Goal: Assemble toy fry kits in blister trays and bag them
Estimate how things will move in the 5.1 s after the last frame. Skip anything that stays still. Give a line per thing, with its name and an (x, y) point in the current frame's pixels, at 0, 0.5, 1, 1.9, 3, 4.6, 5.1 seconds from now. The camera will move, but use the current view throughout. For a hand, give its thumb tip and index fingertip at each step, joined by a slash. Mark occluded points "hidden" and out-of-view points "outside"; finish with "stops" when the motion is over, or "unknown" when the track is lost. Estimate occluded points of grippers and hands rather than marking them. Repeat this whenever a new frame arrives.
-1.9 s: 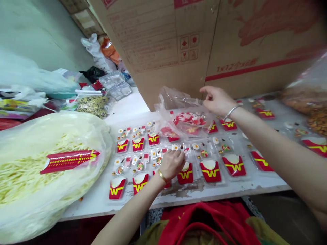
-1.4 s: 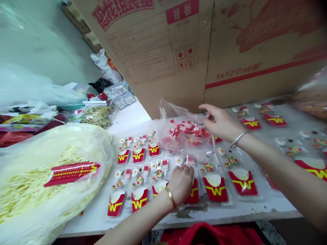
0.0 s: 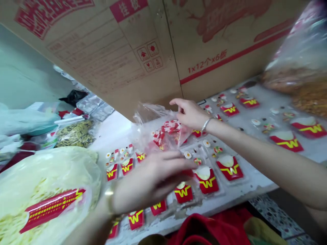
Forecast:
clear bag of red-and-white toy popsicles: (165, 133) (165, 135) (167, 132) (171, 135) (168, 132) hidden (173, 136)
left hand: (185, 172)/(196, 167) (223, 180)/(224, 178) (201, 147)/(202, 146) (168, 128)/(169, 127) (230, 150)/(225, 150) unknown
right hand: (179, 114)/(170, 105) (176, 132)/(174, 106) (181, 113)/(171, 101) (183, 119)/(174, 108) (295, 164)/(283, 153) (221, 158)/(217, 144) (221, 150)/(214, 140)

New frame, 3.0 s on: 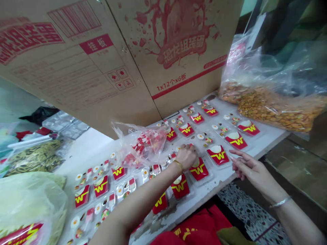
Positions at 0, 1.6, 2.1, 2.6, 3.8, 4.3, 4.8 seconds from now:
clear bag of red-and-white toy popsicles: (142, 145) hidden (149, 148) hidden (140, 143) stops
red-and-white toy popsicle: hidden hidden hidden hidden (211, 132) (207, 134) (201, 135)
right hand: (231, 158)/(228, 151) (190, 163)/(187, 150) (189, 155)/(183, 147) (188, 158)/(185, 149) (215, 132)/(214, 137) (212, 134)/(212, 135) (205, 135)/(204, 136)

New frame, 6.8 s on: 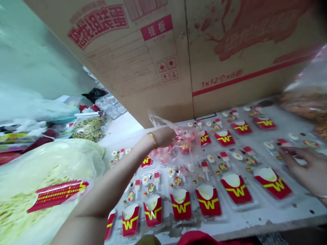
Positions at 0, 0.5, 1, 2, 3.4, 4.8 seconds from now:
clear bag of red-and-white toy popsicles: (176, 146) (178, 149) (180, 147) (167, 158) (163, 145) (162, 144)
left hand: (170, 140)/(171, 143) (173, 141)/(175, 141) (174, 143)/(174, 142) (176, 137)/(183, 138) (159, 182)/(156, 178) (152, 173)/(156, 174)

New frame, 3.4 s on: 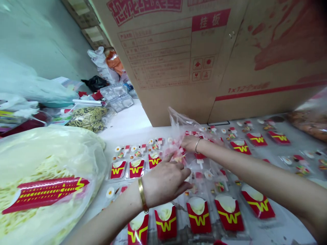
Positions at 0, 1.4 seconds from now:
left hand: (193, 188)/(186, 183) (183, 177)/(186, 178)
right hand: (185, 148)/(183, 149) (186, 135)/(188, 132)

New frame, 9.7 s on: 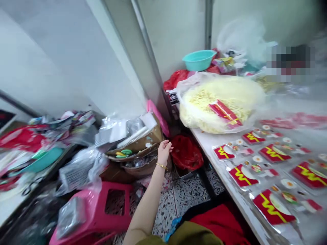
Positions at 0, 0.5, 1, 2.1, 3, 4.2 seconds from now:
crumpled white tissue: hidden (147, 144) (142, 145) (177, 170) (169, 165) (194, 176)
left hand: (171, 142)/(170, 141) (151, 144)/(148, 147) (147, 144)/(148, 144) (189, 178)/(189, 162) (172, 161)/(177, 160) (198, 190)/(196, 167)

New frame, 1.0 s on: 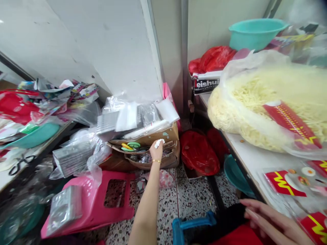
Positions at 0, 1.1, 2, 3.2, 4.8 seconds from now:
crumpled white tissue: (159, 143) (233, 212) (222, 202) outside (160, 143)
left hand: (164, 142)/(164, 141) (238, 216)/(237, 190) (213, 183)/(220, 183) outside/(264, 212) (161, 143)/(156, 142)

